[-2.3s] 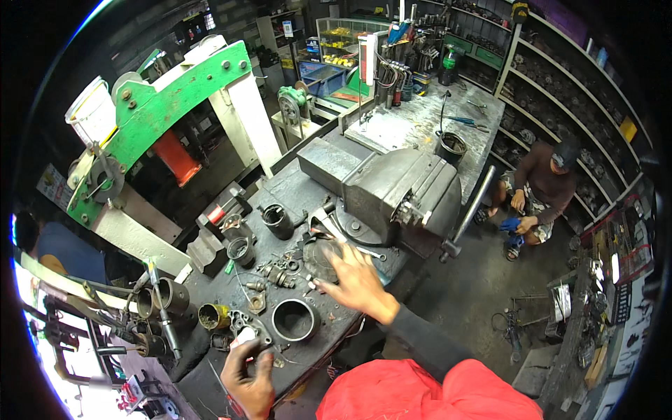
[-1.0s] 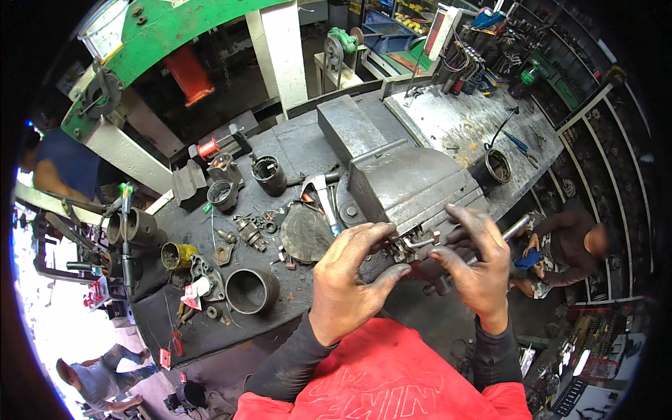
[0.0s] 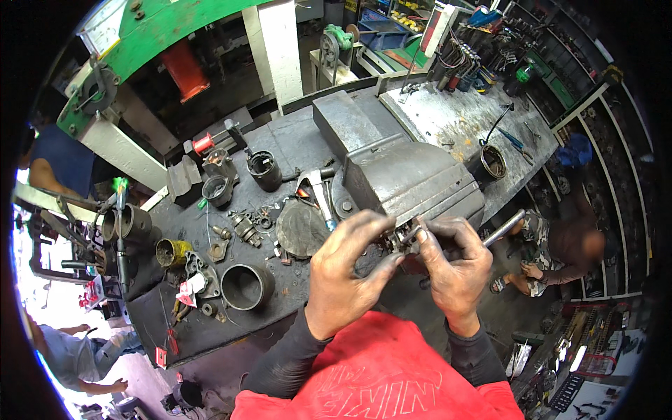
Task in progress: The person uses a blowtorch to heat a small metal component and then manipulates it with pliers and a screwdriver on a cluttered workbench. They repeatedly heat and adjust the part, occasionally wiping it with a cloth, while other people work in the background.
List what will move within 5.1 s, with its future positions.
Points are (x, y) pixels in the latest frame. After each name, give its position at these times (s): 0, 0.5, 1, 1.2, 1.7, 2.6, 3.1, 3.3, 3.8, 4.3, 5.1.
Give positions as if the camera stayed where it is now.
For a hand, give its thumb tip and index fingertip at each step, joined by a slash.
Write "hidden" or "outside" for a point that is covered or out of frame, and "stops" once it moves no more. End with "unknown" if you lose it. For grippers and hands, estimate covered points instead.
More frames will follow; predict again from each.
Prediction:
round metal brush holder plate: (404, 237) (410, 238) (410, 238) (411, 237) (413, 234) (413, 235) (417, 233) (415, 231) (414, 230) (399, 231) (364, 223)
steel vise handle bar: (498, 233) (498, 233) (498, 233) (498, 233) (498, 233) (498, 233) (498, 233) (498, 233) (498, 233) (480, 245) (461, 257)
left hand: (397, 256)/(394, 219) (396, 263)/(394, 228) (386, 251)/(395, 224) (384, 245)/(397, 224) (383, 239)/(398, 221) (389, 237)/(395, 225) (389, 236)/(393, 223) (388, 235)/(395, 215) (389, 234)/(392, 216) (379, 242)/(381, 225) (350, 227)/(350, 230)
right hand: (422, 234)/(424, 224) (423, 235)/(423, 228) (426, 239)/(427, 225) (429, 239)/(428, 230) (426, 250)/(431, 226) (418, 242)/(422, 229) (421, 240)/(431, 234) (421, 238)/(433, 231) (420, 237)/(435, 230) (531, 219)/(508, 218) (495, 275)/(494, 272)

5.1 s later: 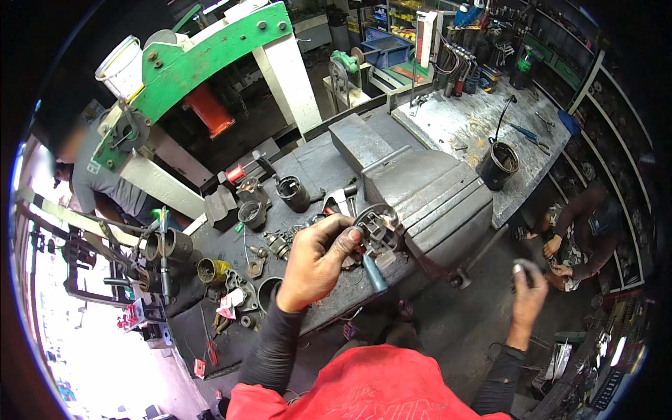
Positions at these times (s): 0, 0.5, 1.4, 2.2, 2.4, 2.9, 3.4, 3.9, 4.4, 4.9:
round metal brush holder plate: (377, 229) (366, 292) (386, 216) (398, 214) (401, 217) (407, 223) (410, 224) (410, 222) (407, 227) (415, 231)
steel vise handle bar: (481, 255) hidden hidden (417, 288) (416, 285) (444, 269) (401, 308) (511, 237) (502, 240) (503, 243)
left hand: (359, 230)/(362, 234) (386, 259)/(369, 275) (359, 213)/(362, 209) (360, 210)/(360, 198) (362, 212)/(364, 200) (369, 222)/(366, 209) (373, 223)/(370, 212) (380, 227)/(376, 216) (379, 236)/(377, 215) (363, 226)/(356, 211)
right hand: (516, 269)/(515, 265) (387, 293)/(379, 271) (484, 277)/(479, 274) (405, 301)/(407, 300) (405, 293)/(411, 292) (444, 266)/(452, 257) (364, 338)/(362, 328) (519, 232)/(517, 208) (513, 222)/(514, 218) (519, 226)/(520, 221)

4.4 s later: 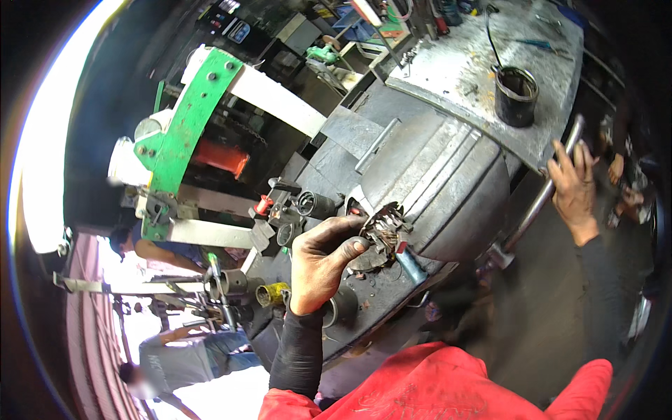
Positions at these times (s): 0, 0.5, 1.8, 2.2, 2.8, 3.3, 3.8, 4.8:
steel vise handle bar: (540, 197) (546, 200) (557, 183) stops
left hand: (367, 245)/(363, 222) (345, 240)/(347, 221) (296, 370)/(295, 370) (301, 356)/(293, 355) (299, 354)/(296, 354) (292, 361)/(298, 350) (292, 358)/(298, 344) (307, 368)/(304, 363)
right hand: (552, 165)/(552, 160) (562, 168)/(560, 161) (356, 342)/(352, 328) (350, 356)/(349, 341) (335, 334)/(332, 327) (308, 353)/(290, 346) (305, 352)/(292, 346) (285, 304)/(273, 301)

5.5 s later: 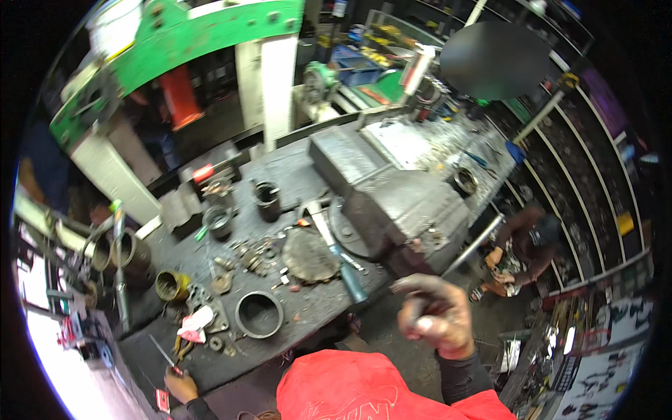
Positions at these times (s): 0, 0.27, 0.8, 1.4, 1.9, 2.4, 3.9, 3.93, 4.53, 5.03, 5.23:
small carbon brush with copper lead: (285, 278) (285, 278) (285, 278) (285, 278) (285, 278) hidden (228, 332) (228, 332) (223, 331) (212, 345) (213, 346)
left hand: (186, 373)/(169, 366) (176, 367)/(160, 368) (185, 368)/(175, 369) (182, 377)/(172, 378) (231, 340)/(220, 332) (239, 334)/(229, 324) (221, 345)/(220, 332) (221, 346)/(219, 332) (212, 343)/(208, 336) (202, 354)/(201, 351) (202, 355)/(201, 352)
right hand: (422, 326)/(394, 281) (455, 274)/(439, 240) (440, 264)/(431, 226) (399, 317)/(389, 306) (387, 301)/(384, 291) (291, 287)/(271, 270) (227, 340)/(206, 303) (227, 339)/(206, 303) (215, 327)/(201, 299) (201, 279)/(186, 271) (202, 281)/(189, 273)

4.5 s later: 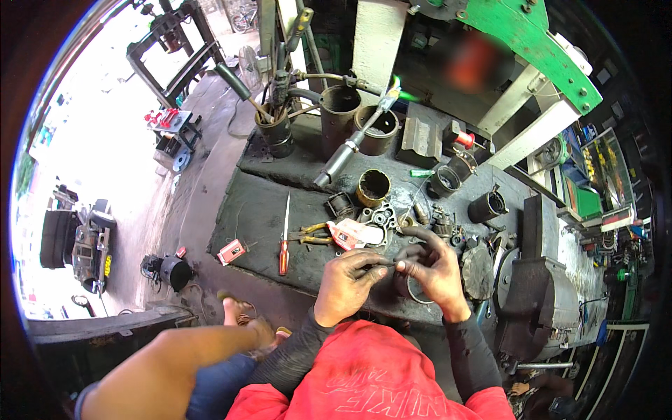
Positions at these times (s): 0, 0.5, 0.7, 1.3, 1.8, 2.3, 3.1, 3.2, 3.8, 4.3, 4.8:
small carbon brush with copper lead: (386, 264) (354, 263) (354, 263) (393, 268) (451, 301) (476, 328) (542, 314) (559, 299) (563, 316) (564, 316) (570, 318)
left hand: (382, 269)/(383, 259) (349, 264)/(348, 259) (346, 264)/(346, 260) (385, 276)/(388, 267) (441, 305)/(444, 297) (470, 324)/(472, 320) (539, 309)/(536, 299) (554, 296)/(552, 288) (557, 312)/(560, 305) (559, 315)/(562, 306) (563, 298)/(566, 285)
right hand: (399, 260)/(407, 227) (397, 206)/(391, 188) (395, 208)/(390, 192) (428, 289)/(423, 263) (468, 321)/(468, 298) (490, 334)/(495, 318) (520, 381)/(531, 372) (525, 393)/(535, 383) (527, 401)/(533, 389) (506, 390)/(507, 373) (483, 364)/(487, 342)

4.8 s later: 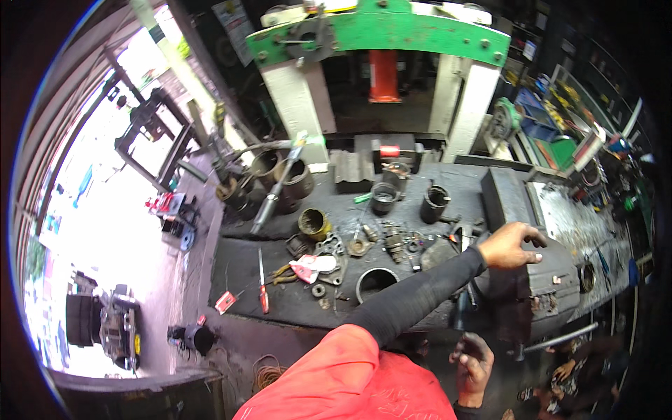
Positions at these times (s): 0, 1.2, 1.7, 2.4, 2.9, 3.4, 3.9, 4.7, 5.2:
round dirty grey cloth pad: (438, 255) (441, 263) (429, 253) (297, 203) (392, 321) (597, 366) (622, 319) stops
large soldering iron with metal handle: (276, 189) (276, 189) (276, 189) (285, 187) (390, 256) (584, 338) (596, 309) (594, 304) (595, 300)
left hand: (537, 260)/(540, 245) (251, 330)/(252, 325) (252, 241)/(248, 235) (278, 250)/(267, 235) (347, 341)/(346, 330) (445, 348)/(443, 341) (538, 325)/(533, 316) (542, 318)/(540, 311) (547, 338)/(546, 332)
right hand: (461, 358)/(462, 334) (443, 271)/(450, 261) (426, 247)/(424, 247) (293, 195)/(288, 195) (381, 313)/(389, 292) (578, 379)/(593, 352) (625, 333)/(630, 301) (631, 324)/(633, 300) (633, 318)/(633, 293)

